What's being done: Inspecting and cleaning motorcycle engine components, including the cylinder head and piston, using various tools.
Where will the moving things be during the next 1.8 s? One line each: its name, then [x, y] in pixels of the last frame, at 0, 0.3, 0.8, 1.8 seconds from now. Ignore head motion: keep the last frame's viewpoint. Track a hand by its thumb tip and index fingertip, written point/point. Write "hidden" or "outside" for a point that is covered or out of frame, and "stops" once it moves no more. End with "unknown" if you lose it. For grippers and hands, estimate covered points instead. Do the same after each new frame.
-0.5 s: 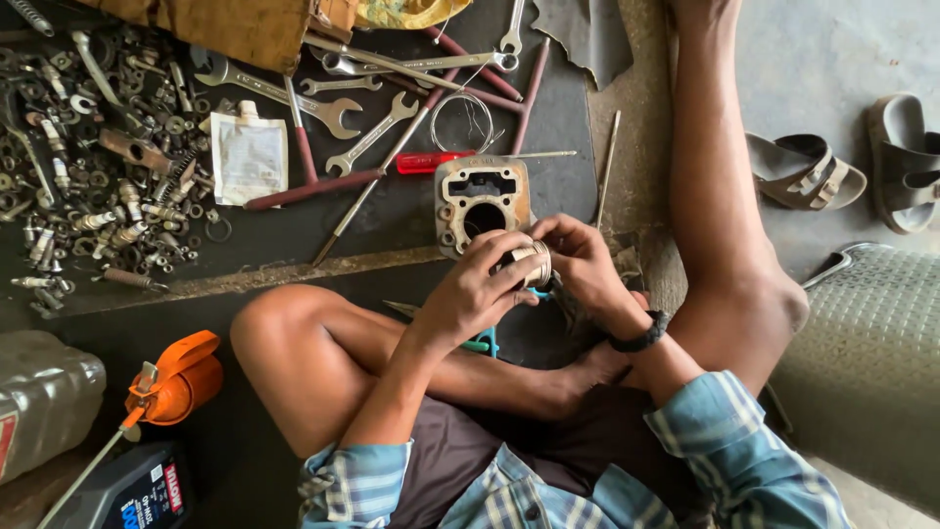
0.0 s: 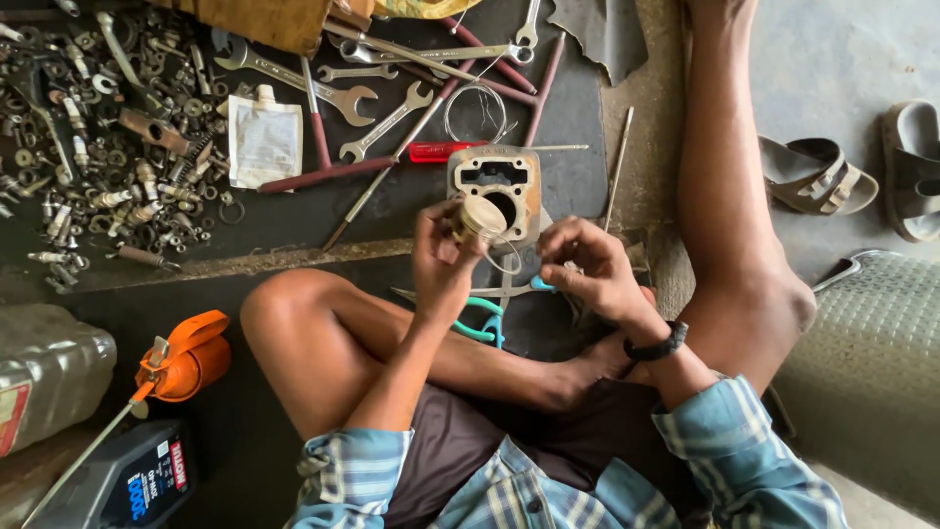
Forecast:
metal piston: [479, 222] [483, 221] [405, 202] [401, 243]
thin metal piston ring: [504, 254] [517, 256] [551, 215] [497, 217]
left hand: [482, 242]/[464, 203] [495, 250]/[460, 204] [422, 210]/[397, 180] [485, 222]/[485, 201]
right hand: [544, 276]/[551, 261] [549, 249]/[532, 251] [571, 211]/[560, 229] [519, 225]/[522, 211]

